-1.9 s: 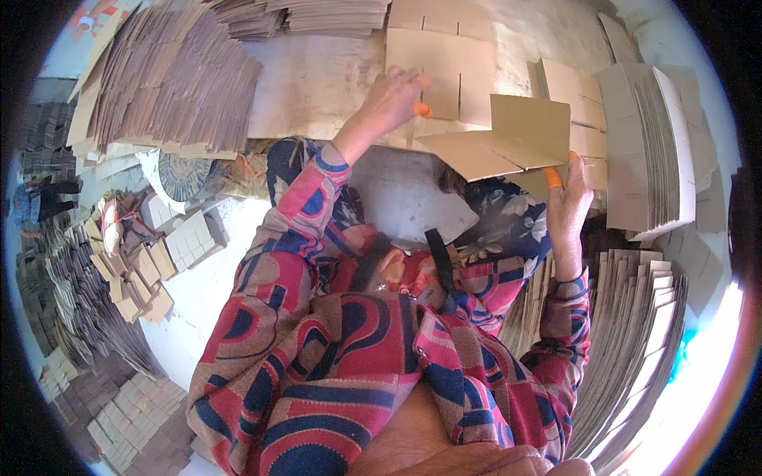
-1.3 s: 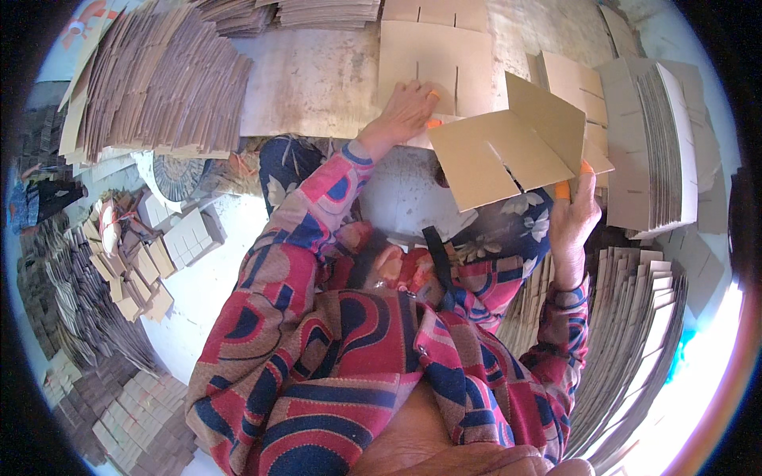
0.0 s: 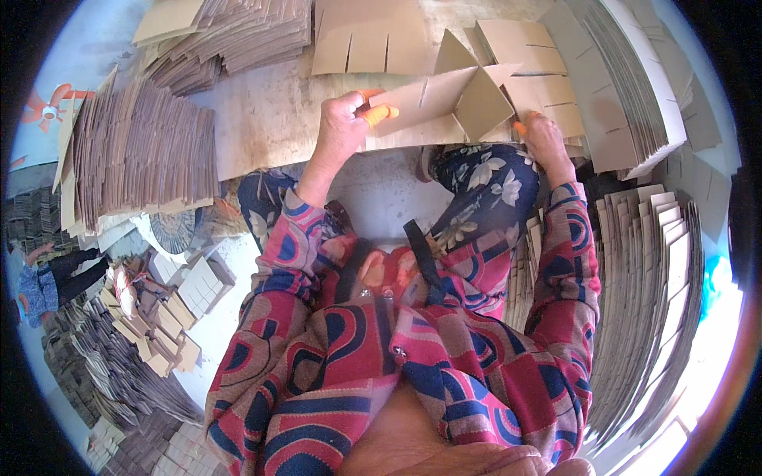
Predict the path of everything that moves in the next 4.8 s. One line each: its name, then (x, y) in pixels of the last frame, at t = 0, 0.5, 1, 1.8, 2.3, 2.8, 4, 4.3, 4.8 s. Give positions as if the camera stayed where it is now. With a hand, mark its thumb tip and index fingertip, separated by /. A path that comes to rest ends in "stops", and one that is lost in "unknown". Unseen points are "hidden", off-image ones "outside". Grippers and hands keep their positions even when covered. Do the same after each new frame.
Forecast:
cross-shaped cardboard divider: (450, 95) (452, 97) (419, 114) (410, 103) (439, 95) (436, 109) (188, 137) (229, 144) (232, 138)
single-slot cardboard sheet: (542, 105) (571, 92) (484, 51) (436, 83) (426, 104) (449, 121) (191, 131) (236, 132) (238, 128)
left hand: (386, 111)/(385, 94) (394, 116)/(388, 89) (397, 116)/(392, 107) (401, 112)/(399, 106) (404, 111)/(401, 105) (395, 108)/(383, 95) (205, 191)/(190, 170) (244, 205)/(229, 181) (254, 195)/(238, 171)
right hand: (516, 126)/(530, 119) (572, 106)/(584, 99) (540, 45)/outside (465, 89)/(462, 19) (439, 96)/(470, 36) (474, 107)/(472, 74) (215, 59)/(190, 17) (216, 4)/outside outside

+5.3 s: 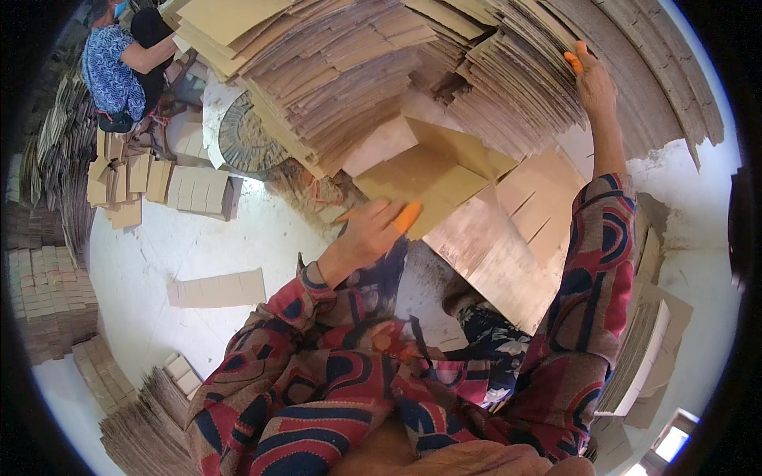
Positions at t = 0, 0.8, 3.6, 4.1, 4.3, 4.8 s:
cross-shaped cardboard divider: (431, 176) (437, 175) (417, 163) stops
two-slot cardboard sheet: (538, 202) (538, 202) (546, 213) (549, 217) (566, 219) (549, 297)
single-slot cardboard sheet: hidden hidden (590, 368) (568, 337) (574, 341) (635, 360)
left hand: (398, 230)/(416, 205) (401, 229)/(418, 205) (514, 225)/(527, 206) (533, 214)/(531, 211) (545, 206)/(546, 205) (540, 271)/(544, 266)
right hand: (571, 58)/(577, 47) (592, 69)/(596, 45) outside (540, 334)/(554, 335) (557, 341)/(560, 342) (652, 382)/(665, 375)

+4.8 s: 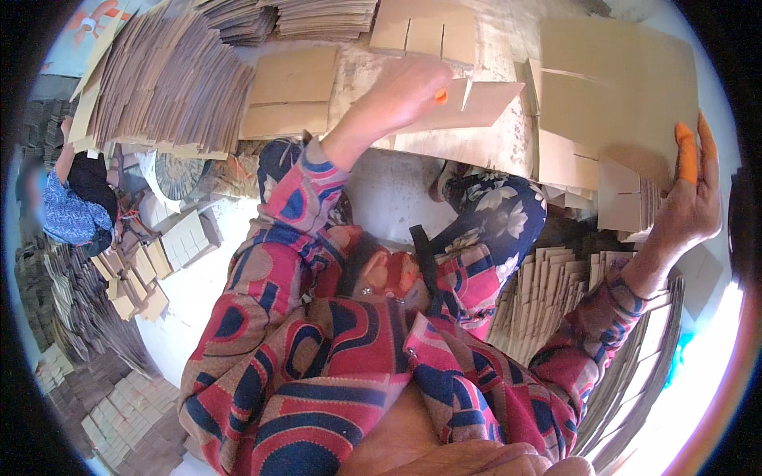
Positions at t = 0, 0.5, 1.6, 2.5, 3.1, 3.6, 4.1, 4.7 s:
two-slot cardboard sheet: (458, 105) (454, 110) (460, 110) (428, 120) (455, 101) (442, 115) (453, 128) (438, 136)
single-slot cardboard sheet: (617, 95) (541, 79) (487, 113) (483, 147) (488, 94) (481, 104) (482, 115) (456, 131)
single-slot cardboard sheet: (568, 161) (568, 161) (570, 153) (510, 69) (434, 115) (444, 119) (459, 136) (437, 141)
left hand: (439, 90)/(439, 83) (450, 99)/(449, 97) (434, 111)/(419, 82) (418, 106)/(417, 97) (426, 107)/(427, 97) (422, 106)/(421, 81) (416, 103)/(440, 80) (418, 113)/(453, 99)
right hand: (683, 133)/(692, 114) (600, 77)/(606, 50) (535, 168)/(564, 162) (597, 87)/(603, 40) (460, 136)/(461, 96) (473, 125)/(487, 79) (496, 136)/(501, 84) (480, 137)/(477, 125)

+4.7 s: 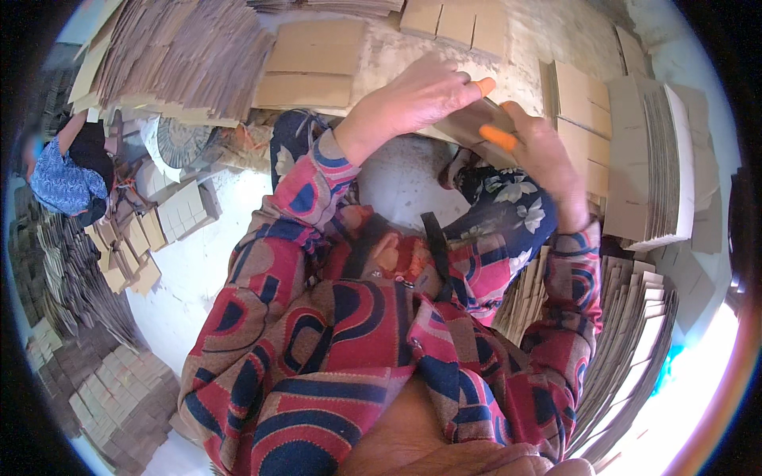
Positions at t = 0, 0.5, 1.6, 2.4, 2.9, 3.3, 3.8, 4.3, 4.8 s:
two-slot cardboard sheet: (474, 124) (321, 51) (307, 60) stops
single-slot cardboard sheet: (488, 121) (330, 30) hidden hidden hidden hidden hidden hidden hidden
single-slot cardboard sheet: (467, 129) (299, 73) hidden hidden hidden hidden hidden hidden hidden
two-slot cardboard sheet: (456, 21) (456, 21) (468, 17) (482, 26) (514, 82) (506, 82) (507, 81) (501, 83) (516, 88)
single-slot cardboard sheet: (586, 161) (586, 161) (589, 158) (614, 157) (636, 108) (600, 89) (538, 76) (514, 88) (542, 98)
left hand: (451, 98)/(488, 89) (349, 86)/(348, 59) (462, 49)/(450, 34) (463, 30)/(463, 31) (479, 75)/(476, 71) (481, 76)/(480, 70) (482, 79)/(481, 72) (483, 74)/(484, 64) (466, 83)/(453, 63)
right hand: (510, 130)/(508, 118) (528, 118)/(525, 92) (562, 169)/(566, 173) (596, 186)/(610, 172) (677, 162)/(691, 139) (653, 132)/(668, 100) (562, 97)/(573, 58) (522, 111)/(530, 72) (548, 173)/(581, 170)

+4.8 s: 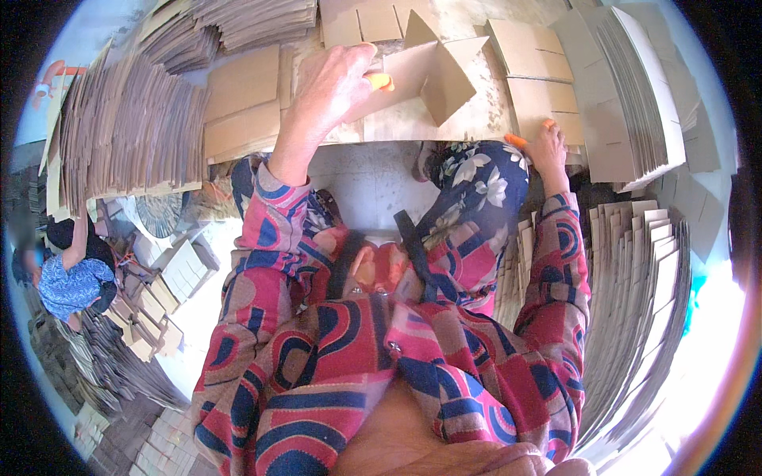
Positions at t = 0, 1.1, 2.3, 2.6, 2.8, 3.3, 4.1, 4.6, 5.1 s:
two-slot cardboard sheet: (411, 71) (391, 77) (374, 87) (397, 76) (390, 73) (386, 103) (273, 114) (245, 103) (241, 102)
single-slot cardboard sheet: (438, 71) (435, 70) (442, 107) (431, 44) (420, 44) (427, 87) (290, 73) (244, 83) hidden
single-slot cardboard sheet: (544, 111) (565, 21) (378, 39) (382, 78) (371, 84) (381, 106) (259, 143) (246, 126) hidden
left hand: (381, 79)/(364, 64) (366, 87)/(355, 75) (357, 79)/(359, 75) (365, 77)/(366, 73) (363, 80)/(362, 74) (368, 93)/(359, 76) (328, 177)/(330, 144) (300, 130)/(290, 113) (359, 85)/(340, 80)
right hand: (513, 136)/(548, 121) (641, 70)/(644, 46) (483, 12)/outside (424, 90)/(420, 69) (405, 100)/(422, 54) (436, 88)/(432, 63) (355, 79)/(329, 65) (374, 80)/(351, 62) (516, 123)/(540, 119)

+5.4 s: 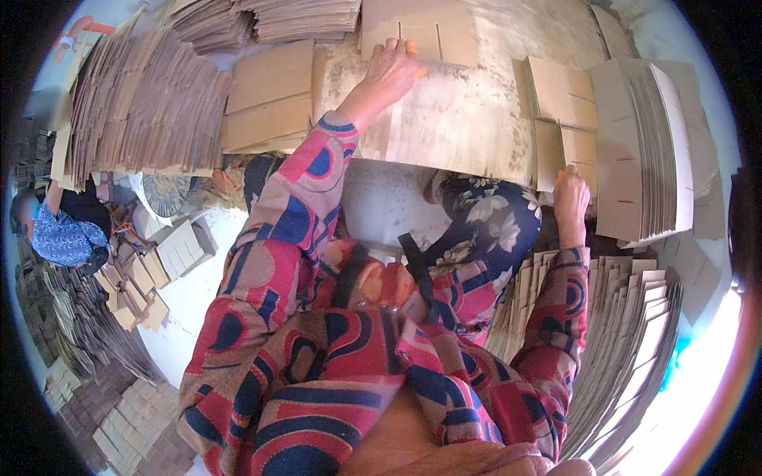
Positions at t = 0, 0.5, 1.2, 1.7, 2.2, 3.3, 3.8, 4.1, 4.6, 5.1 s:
two-slot cardboard sheet: (419, 31) (432, 35) (443, 34) (416, 175) (405, 156) (412, 135) (399, 193) (442, 161) (428, 183) (349, 189)
single-slot cardboard sheet: (574, 155) (597, 146) (647, 171) (545, 177) (488, 143) (459, 108) (462, 126) (476, 119) (471, 122) (451, 131)
single-slot cardboard sheet: hidden (561, 177) (561, 177) (561, 177) (561, 177) (561, 177) (561, 177) (561, 177) (575, 171) (587, 120)
left hand: (423, 69)/(407, 55) (413, 48)/(411, 45) (420, 43)/(423, 32) (438, 111)/(433, 106) (436, 106)/(438, 94) (436, 102)/(443, 84) (426, 130)/(420, 76) (400, 115)/(395, 89) (406, 120)/(398, 94) (400, 115)/(394, 103)
right hand: (559, 173)/(565, 177) (586, 181)/(611, 165) (654, 191)/(707, 185) (600, 144)/(644, 91) (547, 114)/(576, 48) (519, 91)/(512, 23) (540, 116)/(573, 84) (532, 167)/(572, 162) (560, 166)/(568, 169) (651, 144)/(681, 101)

